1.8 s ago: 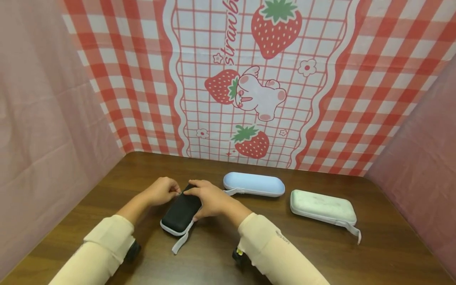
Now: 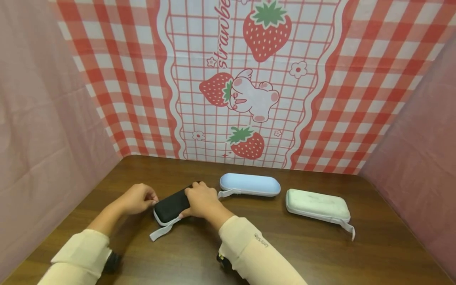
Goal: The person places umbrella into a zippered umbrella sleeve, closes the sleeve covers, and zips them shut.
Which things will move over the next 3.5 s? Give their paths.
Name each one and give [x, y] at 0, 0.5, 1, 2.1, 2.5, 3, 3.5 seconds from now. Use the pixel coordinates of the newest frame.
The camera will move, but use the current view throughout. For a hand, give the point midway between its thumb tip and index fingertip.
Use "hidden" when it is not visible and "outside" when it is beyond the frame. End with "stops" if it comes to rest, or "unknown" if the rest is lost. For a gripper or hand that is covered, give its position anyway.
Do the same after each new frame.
black zippered umbrella case: [177, 204] [179, 202] [180, 198] [187, 192] [186, 191] stops
right hand: [188, 204] [188, 203] [186, 199] [202, 194] [201, 195] [198, 192] [202, 191]

